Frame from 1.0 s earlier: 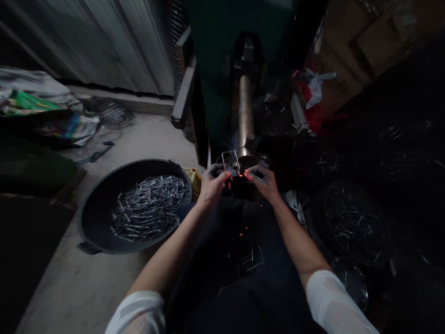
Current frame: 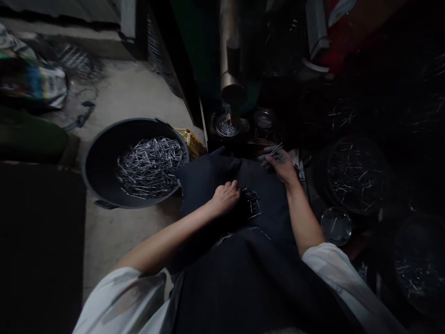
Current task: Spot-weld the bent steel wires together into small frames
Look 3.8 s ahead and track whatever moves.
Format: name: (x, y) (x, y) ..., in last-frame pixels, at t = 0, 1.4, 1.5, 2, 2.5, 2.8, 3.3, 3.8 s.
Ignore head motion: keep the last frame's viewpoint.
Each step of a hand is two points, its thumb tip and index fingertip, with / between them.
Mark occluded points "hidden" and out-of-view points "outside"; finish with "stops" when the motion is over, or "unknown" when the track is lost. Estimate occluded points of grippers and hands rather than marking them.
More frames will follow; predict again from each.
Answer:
bent steel wire frame: hidden (229, 151) (228, 150) (225, 142) (226, 142) (221, 115) (211, 111) hidden
few short straight steel wires: (276, 150) (250, 173) (249, 171) (248, 164) (249, 157) (255, 135) (261, 137) (276, 154)
left hand: (234, 194)/(236, 196) (230, 163)/(226, 164) (228, 162)/(225, 163) (226, 155)/(223, 155) (227, 146)/(221, 147) (223, 120)/(217, 124) (206, 120)/(201, 123) (236, 205)/(233, 205)
right hand: (264, 156)/(266, 151) (240, 175)/(233, 162) (240, 174)/(233, 160) (238, 169)/(231, 154) (237, 158)/(238, 143) (242, 129)/(242, 135) (248, 136)/(249, 132) (267, 155)/(268, 153)

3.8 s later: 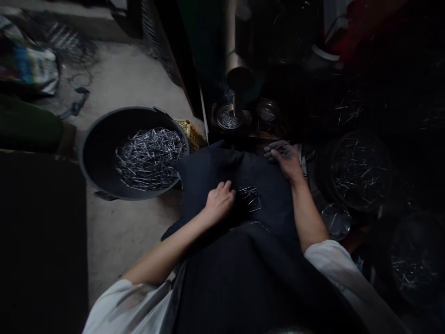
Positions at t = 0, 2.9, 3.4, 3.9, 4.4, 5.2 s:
bent steel wire frame: hidden (228, 132) (229, 130) (223, 105) (221, 101) hidden
right hand: (271, 149)/(272, 146) (240, 161)/(235, 141) (240, 157)/(235, 139) (249, 117)/(247, 121) (244, 112)/(244, 120) (329, 178)/(328, 178)

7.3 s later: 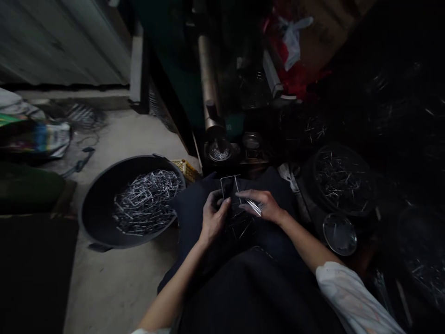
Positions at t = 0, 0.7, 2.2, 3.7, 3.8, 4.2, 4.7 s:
bent steel wire frame: (229, 186) (218, 171) (214, 164) (148, 186) hidden hidden hidden
bunch of short straight steel wires: (254, 208) (245, 191) (240, 184) (270, 171) (269, 170) (268, 177) (247, 194)
left hand: (232, 199)/(227, 193) (221, 184)/(218, 177) (217, 176)/(213, 170) (146, 178)/(160, 180) unknown
right hand: (241, 208)/(235, 195) (232, 192)/(225, 181) (229, 185)/(221, 174) (260, 172)/(258, 170) (259, 171)/(257, 170) (254, 177)/(252, 173) (238, 195)/(238, 198)

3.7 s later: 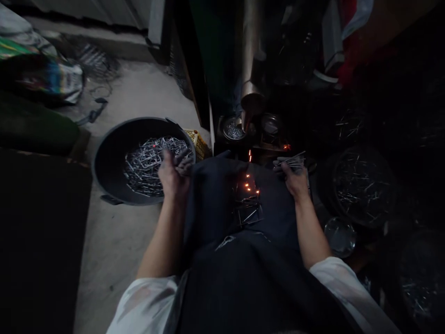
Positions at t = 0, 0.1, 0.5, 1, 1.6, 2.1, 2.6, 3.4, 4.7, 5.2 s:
bent steel wire frame: hidden hidden hidden (241, 176) (242, 157) (240, 151) (238, 144) (235, 128) hidden hidden
bunch of short straight steel wires: (292, 162) (291, 162) (288, 168) (261, 181) (262, 180) (262, 177) (262, 171) (270, 148) (280, 170) (285, 169)
right hand: (280, 161)/(278, 158) (280, 160)/(276, 158) (273, 165)/(272, 160) (252, 180)/(250, 183) (250, 177)/(245, 168) (249, 175)/(245, 166) (248, 171)/(242, 161) (253, 145)/(254, 146) (273, 175)/(274, 174) (278, 173)/(283, 174)

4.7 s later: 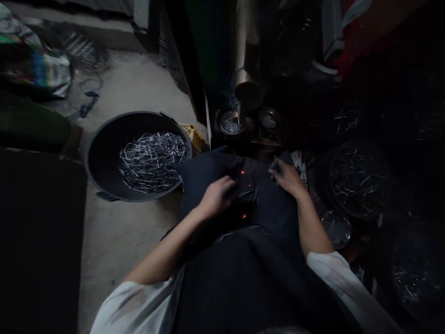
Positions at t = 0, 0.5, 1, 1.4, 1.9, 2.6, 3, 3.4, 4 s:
bent steel wire frame: hidden hidden (238, 153) (239, 150) (237, 142) (234, 137) (231, 123) (227, 105) (163, 118)
bunch of short straight steel wires: (277, 167) (282, 165) (261, 176) (259, 174) (259, 167) (257, 161) (264, 146) (263, 130) (284, 156)
left hand: (234, 189)/(233, 189) (226, 191)/(229, 190) (237, 160)/(237, 157) (240, 159)/(238, 154) (238, 153)/(236, 146) (235, 147)/(235, 142) (236, 131)/(232, 127) (231, 112)/(229, 111) (164, 123)/(175, 130)
right hand: (270, 172)/(271, 171) (275, 170)/(280, 171) (248, 178)/(244, 163) (246, 175)/(242, 157) (244, 168)/(240, 149) (242, 164)/(237, 145) (245, 148)/(248, 136) (249, 125)/(248, 128) (272, 157)/(273, 155)

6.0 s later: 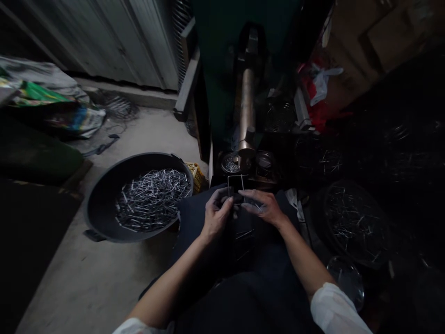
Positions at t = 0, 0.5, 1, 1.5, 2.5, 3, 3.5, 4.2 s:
bent steel wire frame: (236, 185) (235, 180) (234, 179) (232, 157) hidden hidden hidden hidden
bent steel wire frame: hidden hidden hidden hidden hidden (235, 244) (238, 216) (243, 214)
bunch of short straight steel wires: (254, 206) (254, 202) (254, 198) (259, 172) (281, 191) (279, 193) (255, 223) (257, 219)
left hand: (235, 197)/(232, 191) (234, 194)/(231, 187) (234, 190)/(231, 184) (233, 165)/(229, 161) (242, 258)/(240, 258) (234, 250)/(230, 256) (234, 220)/(229, 213) (246, 226)/(243, 230)
right hand: (243, 208)/(238, 193) (243, 205)/(237, 190) (242, 199)/(240, 185) (249, 170)/(248, 172) (272, 193)/(272, 189) (271, 196)/(269, 192) (246, 227)/(248, 231) (248, 218)/(243, 208)

